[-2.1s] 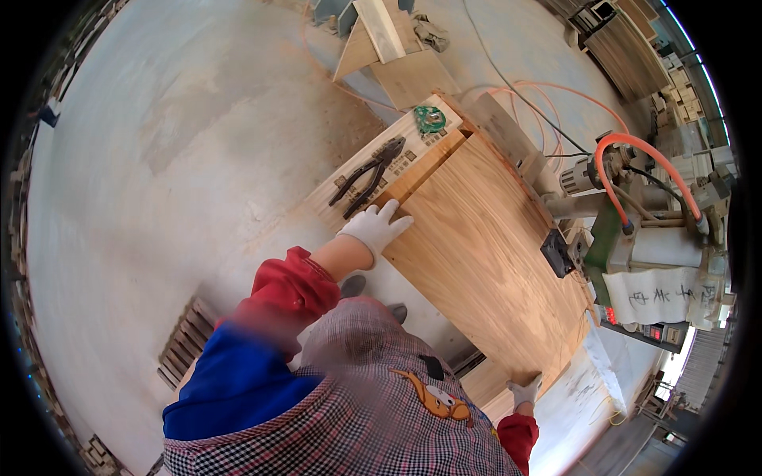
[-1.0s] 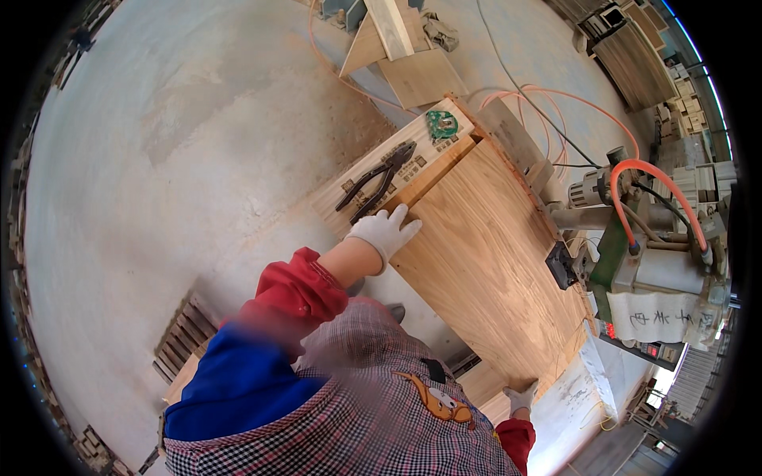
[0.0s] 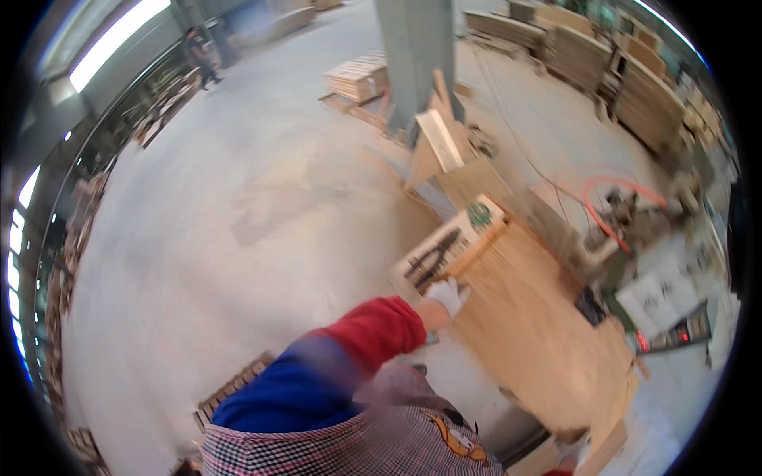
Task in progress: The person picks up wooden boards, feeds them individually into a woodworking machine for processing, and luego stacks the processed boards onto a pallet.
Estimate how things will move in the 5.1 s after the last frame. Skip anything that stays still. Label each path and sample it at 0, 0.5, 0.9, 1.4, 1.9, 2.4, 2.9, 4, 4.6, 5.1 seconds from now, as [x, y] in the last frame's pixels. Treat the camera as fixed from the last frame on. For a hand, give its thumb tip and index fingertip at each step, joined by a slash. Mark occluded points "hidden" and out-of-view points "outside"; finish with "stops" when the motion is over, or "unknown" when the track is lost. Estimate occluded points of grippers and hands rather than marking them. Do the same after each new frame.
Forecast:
light wooden board: [542, 327] [542, 338] [543, 339] [545, 338] [543, 342] [542, 337] [542, 336] [541, 364] [512, 430] outside
left hand: [462, 305]/[465, 291] [435, 312]/[463, 276] [432, 306]/[462, 269] [429, 307]/[460, 271] [427, 308]/[456, 271] [427, 305]/[454, 270] [432, 305]/[456, 272] [429, 354]/[441, 337] [449, 358]/[455, 355] [465, 454]/[475, 449]
right hand: [557, 439]/[590, 431] [557, 443]/[592, 428] [557, 441]/[591, 427] [555, 443]/[590, 428] [552, 445]/[591, 428] [549, 439]/[589, 424] [550, 439]/[590, 424] [503, 441]/[506, 439] outside outside

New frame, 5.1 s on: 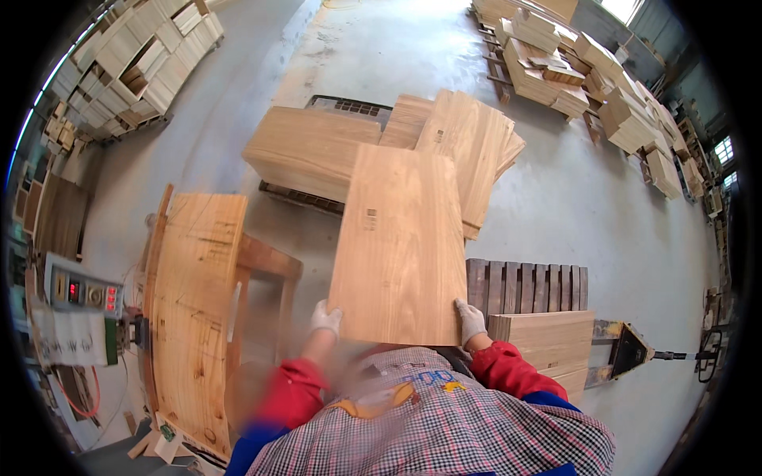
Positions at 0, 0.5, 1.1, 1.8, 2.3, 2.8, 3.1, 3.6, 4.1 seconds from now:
light wooden board: [401, 242] [450, 195] [466, 146] stops
light wooden board: [312, 145] [312, 145] [312, 145] [312, 148] [326, 168] [339, 162] [287, 236] [240, 330] [203, 349]
left hand: [338, 310]/[331, 301] [400, 240]/[389, 226] [357, 219]/[351, 219] [319, 201]/[322, 212] [309, 225]/[316, 236] [327, 254]/[333, 260] [290, 320]/[295, 325] [266, 421]/[249, 424] [283, 420]/[252, 425]
right hand: [459, 300]/[452, 306] [491, 253]/[495, 252] [396, 169]/[398, 157] [370, 156]/[381, 144] [400, 177]/[406, 187] [450, 199]/[452, 208] [401, 238]/[404, 246] [331, 375]/[338, 374] [293, 344]/[288, 334]

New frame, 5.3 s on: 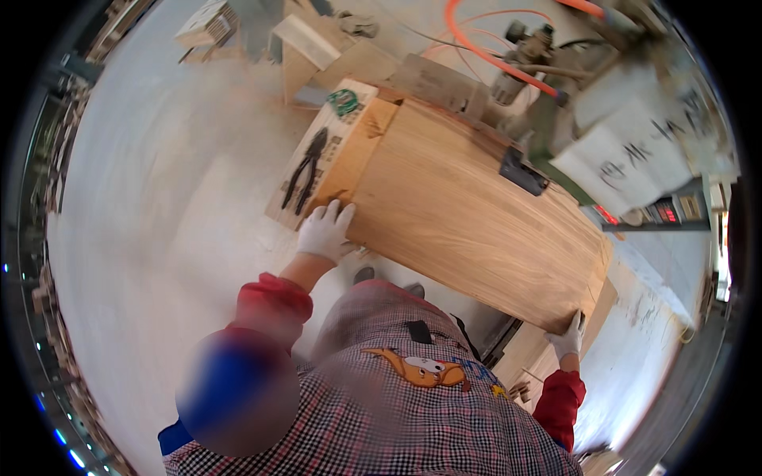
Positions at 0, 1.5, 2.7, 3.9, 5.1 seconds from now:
light wooden board: [476, 214] [478, 203] [472, 217] [487, 231] [486, 230]
left hand: [354, 247]/[351, 206] [351, 238]/[361, 200] [340, 237]/[352, 192] [329, 223]/[344, 178] [331, 226]/[343, 181]

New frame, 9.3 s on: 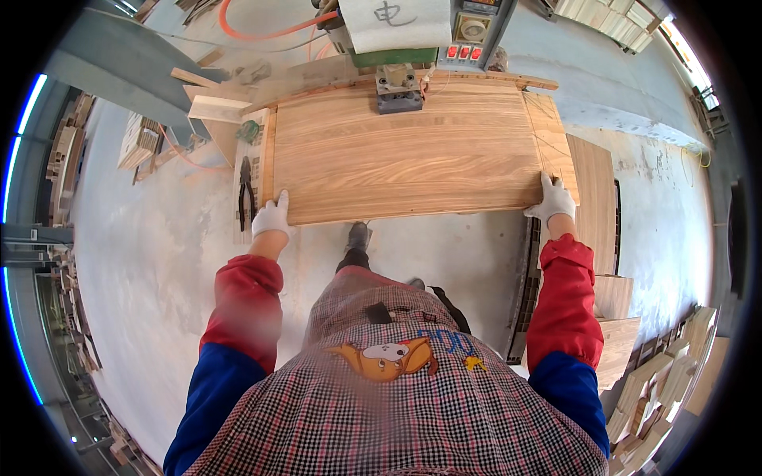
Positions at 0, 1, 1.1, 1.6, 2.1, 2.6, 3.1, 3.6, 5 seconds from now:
light wooden board: [407, 152] [404, 156] [403, 157] [401, 156] [482, 290] [582, 405] [626, 414] [634, 358] hidden
light wooden board: [595, 202] [595, 202] [595, 202] [595, 202] [595, 202] [595, 202] [595, 202] [595, 202] [609, 189]
left hand: [293, 229]/[283, 189] [294, 230]/[283, 190] [294, 229]/[283, 189] [308, 242]/[296, 199] [339, 228]/[339, 202] [460, 273]/[461, 258] [523, 334]/[529, 315] [577, 275]/[590, 259] [539, 214]/[544, 206]
right hand: [530, 216]/[546, 171] [531, 215]/[545, 172] [531, 215]/[545, 172] [485, 236]/[503, 225] [462, 318]/[461, 311] [488, 374]/[481, 368] [508, 406]/[502, 402] [521, 386]/[521, 387] [572, 266]/[583, 268]

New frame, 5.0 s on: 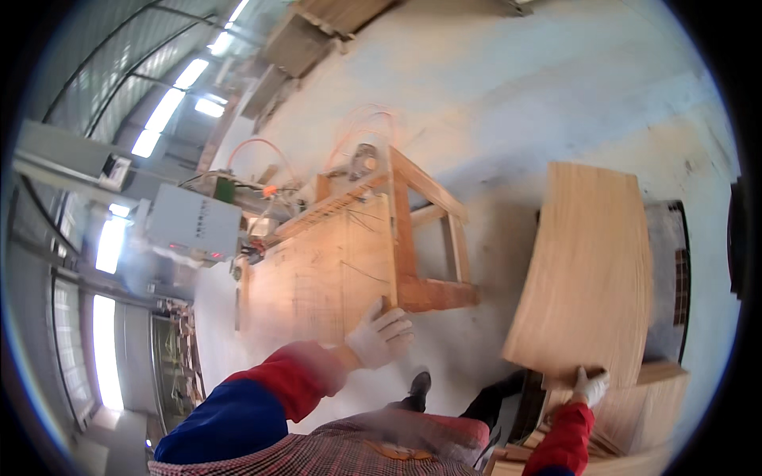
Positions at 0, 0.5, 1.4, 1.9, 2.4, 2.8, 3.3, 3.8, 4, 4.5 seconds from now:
light wooden board: [586, 271] [588, 280] [562, 468] outside outside [384, 407] [319, 334] [330, 299] [365, 290] [316, 287]
left hand: [399, 348]/[406, 338] [397, 345]/[404, 337] [437, 393]/[458, 370] [488, 448]/[496, 458] outside [304, 436]/[318, 431] [291, 383]/[305, 372] [309, 369]/[319, 365] [281, 359]/[283, 359] [275, 338]/[269, 320]
right hand: [582, 371]/[605, 369] [544, 358]/[528, 363] outside unknown

